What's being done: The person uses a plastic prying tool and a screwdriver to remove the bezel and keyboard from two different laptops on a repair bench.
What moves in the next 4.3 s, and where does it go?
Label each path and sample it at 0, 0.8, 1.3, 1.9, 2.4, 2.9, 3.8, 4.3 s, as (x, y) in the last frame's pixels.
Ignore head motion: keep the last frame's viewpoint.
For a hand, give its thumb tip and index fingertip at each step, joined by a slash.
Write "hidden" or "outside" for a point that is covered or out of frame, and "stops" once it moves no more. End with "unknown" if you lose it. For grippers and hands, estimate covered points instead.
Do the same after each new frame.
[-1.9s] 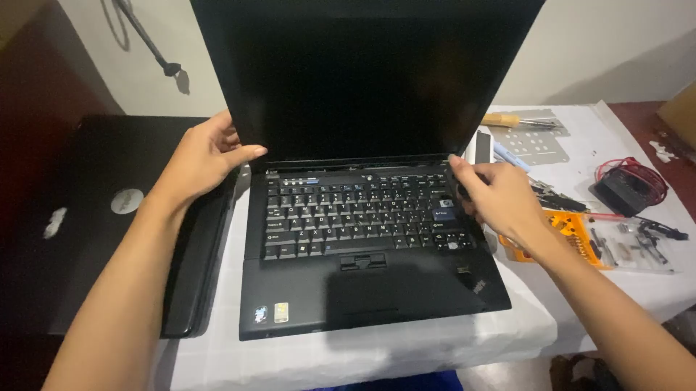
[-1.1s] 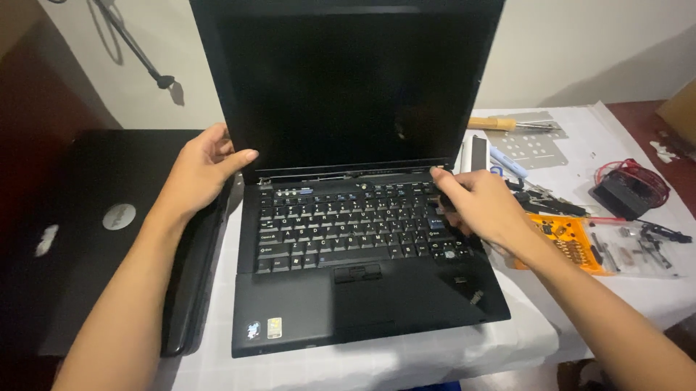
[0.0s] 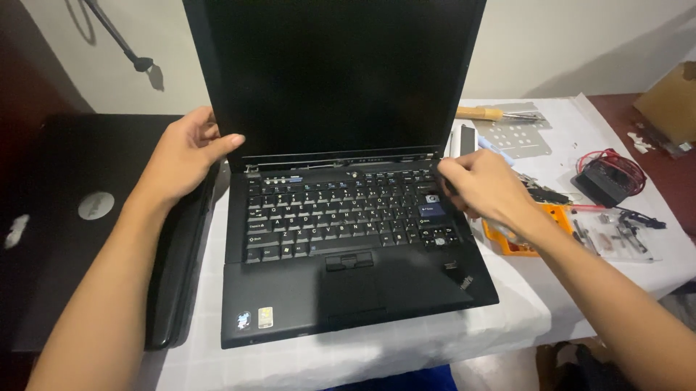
green spray bottle with black top: hidden hidden hidden (388, 255) (502, 276) (566, 174) (559, 137) (559, 137)
white keyboard cleaning brush: (464, 140) (464, 140) (464, 140) (464, 140) (464, 140) (464, 140) (512, 155) (473, 219)
left hand: (231, 142)/(226, 124) (232, 140)/(228, 120) (238, 139)/(235, 117) (237, 139)/(232, 116) (246, 135)/(239, 117) (269, 90)/(266, 82) (499, 177)/(485, 150) (471, 252)/(481, 202)
right hand: (435, 170)/(446, 201) (371, 173)/(389, 213) (317, 182)/(351, 214) (314, 264)/(348, 280) (452, 258)/(477, 291) (575, 120)/(559, 159) (600, 138)/(646, 120) (491, 206)/(473, 167)

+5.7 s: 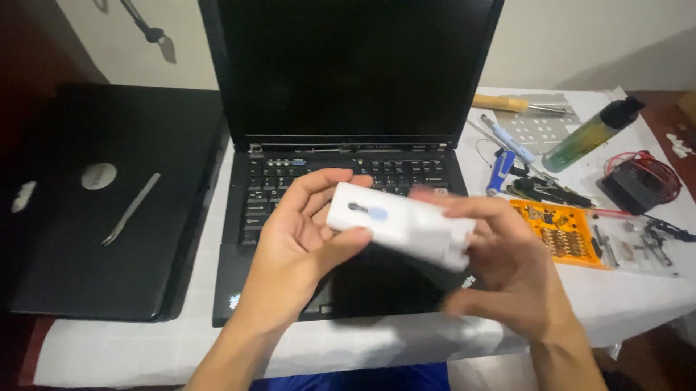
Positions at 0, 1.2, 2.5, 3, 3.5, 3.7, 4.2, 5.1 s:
white keyboard cleaning brush: (399, 226) (410, 245) (426, 124) (463, 156) (487, 221) (490, 150) (503, 231) (477, 172)
left hand: (369, 236)/(351, 179) (391, 229)/(376, 153) (355, 296)/(321, 195) (357, 297)/(323, 196) stops
right hand: (447, 307)/(445, 217) (411, 226)/(397, 261) (412, 148)/(414, 118) (451, 180)/(443, 152) (476, 249)/(458, 227) (472, 167)/(469, 148) (485, 261)/(471, 233) (455, 195)/(450, 166)

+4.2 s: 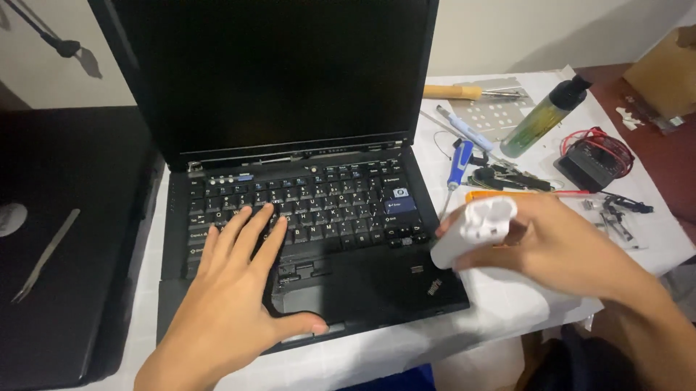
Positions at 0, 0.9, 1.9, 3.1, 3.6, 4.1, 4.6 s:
white keyboard cleaning brush: (471, 234) (438, 175) (409, 207) (359, 227) (317, 150) (286, 144) (319, 223)
left hand: (329, 318)/(285, 217) (331, 318)/(285, 218) (336, 312)/(288, 213) (335, 317)/(285, 215) (334, 318)/(282, 217) (335, 321)/(264, 208) (314, 291)/(295, 203)
right hand: (455, 269)/(439, 239) (419, 202)/(410, 172) (398, 237)/(382, 209) (336, 258)/(331, 230) (300, 181)/(303, 150) (266, 168)/(272, 133) (299, 265)/(307, 225)

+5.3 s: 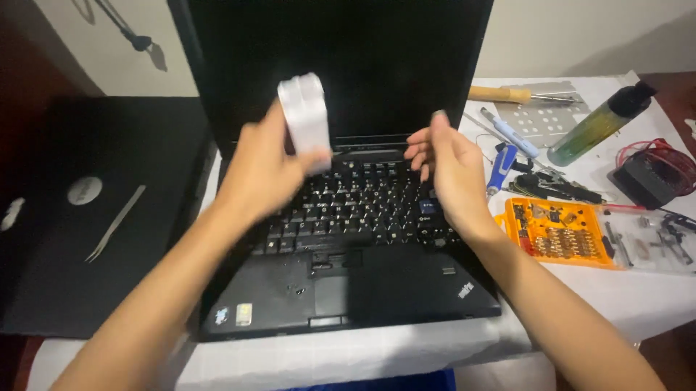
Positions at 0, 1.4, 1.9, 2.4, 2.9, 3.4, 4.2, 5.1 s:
white keyboard cleaning brush: (307, 123) (246, 226) (254, 194) (225, 138) (208, 196) (178, 268) (521, 224) (469, 271)
left hand: (328, 151)/(302, 114) (270, 270)/(258, 233) (275, 223)/(256, 192) (249, 170)/(228, 127) (227, 232)/(217, 180) (217, 280)/(171, 254) (498, 251)/(488, 242) (461, 301)/(447, 264)
right hand: (442, 116)/(410, 141) (398, 144)/(395, 151) (395, 150)/(391, 157) (392, 150)/(392, 167) (387, 151)/(388, 167) (402, 169)/(396, 173) (461, 324)/(502, 229) (453, 324)/(508, 221)

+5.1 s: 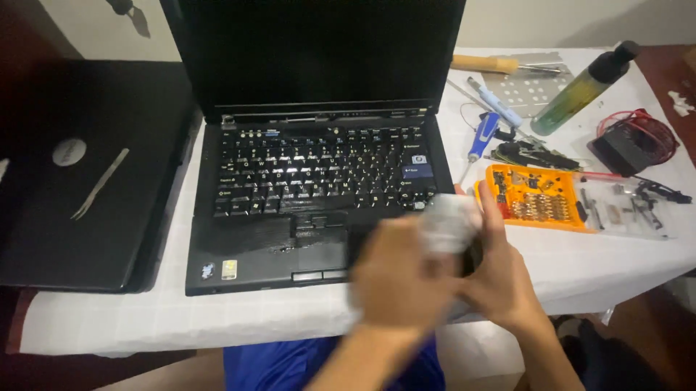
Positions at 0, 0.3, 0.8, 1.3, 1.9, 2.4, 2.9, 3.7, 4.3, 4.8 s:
white keyboard cleaning brush: (446, 228) (196, 256) (305, 261) (481, 272) (267, 267) (474, 194) (477, 165) (450, 147) (403, 117) (417, 265)
left hand: (437, 255)/(426, 222) (254, 250)/(202, 245) (343, 275)/(316, 254) (455, 282)/(444, 254) (299, 270)/(271, 274) (480, 233)/(483, 195) (482, 195)/(487, 153) (459, 183)/(460, 137) (410, 154)/(407, 111) (423, 309)/(421, 278)
right hand: (431, 280)/(487, 184) (422, 286)/(486, 179) (422, 286)/(484, 184) (443, 271)/(477, 189) (418, 287)/(477, 184) (424, 282)/(500, 184) (431, 279)/(501, 181) (432, 284)/(487, 181) (430, 276)/(471, 184) (437, 271)/(466, 186)

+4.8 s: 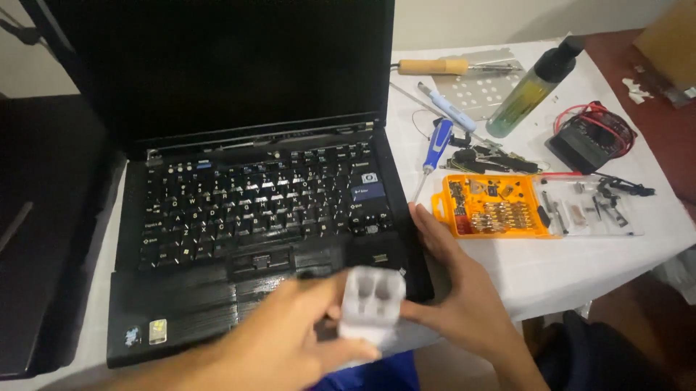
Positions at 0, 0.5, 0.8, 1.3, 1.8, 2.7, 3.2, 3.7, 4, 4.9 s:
white keyboard cleaning brush: (370, 307) (310, 122) (304, 116) (298, 208) (289, 251) (242, 206) (256, 283) (227, 148) (221, 308) (34, 291)
left hand: (376, 361)/(376, 320) (330, 158)/(308, 104) (324, 153)/(303, 101) (318, 251)/(311, 203) (308, 274)/(300, 244) (272, 253)/(260, 198) (279, 310)/(264, 266) (257, 186)/(225, 129) (245, 347)/(231, 299) (130, 274)/(58, 265)
right hand: (392, 311)/(418, 209) (386, 313)/(416, 208) (387, 315)/(415, 210) (387, 314)/(414, 210) (388, 313)/(414, 208) (369, 288)/(371, 197) (366, 293)/(366, 199) (367, 294)/(366, 200) (368, 293)/(364, 199) (372, 290)/(366, 199)

